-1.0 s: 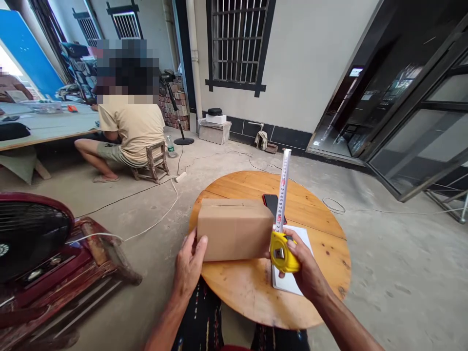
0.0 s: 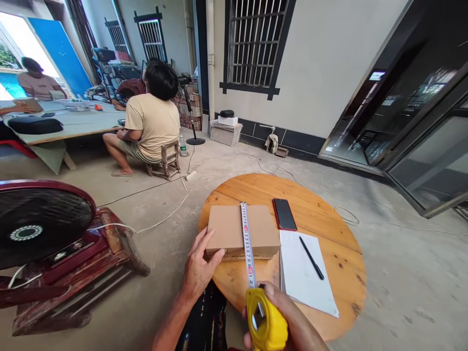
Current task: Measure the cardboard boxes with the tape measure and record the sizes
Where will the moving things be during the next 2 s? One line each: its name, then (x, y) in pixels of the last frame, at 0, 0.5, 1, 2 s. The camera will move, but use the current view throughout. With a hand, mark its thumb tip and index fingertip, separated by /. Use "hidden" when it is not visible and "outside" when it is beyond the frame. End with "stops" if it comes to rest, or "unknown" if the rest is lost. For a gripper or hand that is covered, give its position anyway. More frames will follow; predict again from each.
yellow tape measure: (265, 320) (267, 327) (268, 321) (280, 338)
left hand: (219, 248)/(214, 230) (220, 247)/(214, 230) (221, 240)/(217, 224) (207, 230)/(206, 223)
right hand: (266, 278)/(250, 299) (265, 284)/(254, 303) (265, 284)/(253, 296) (272, 346)/(262, 316)

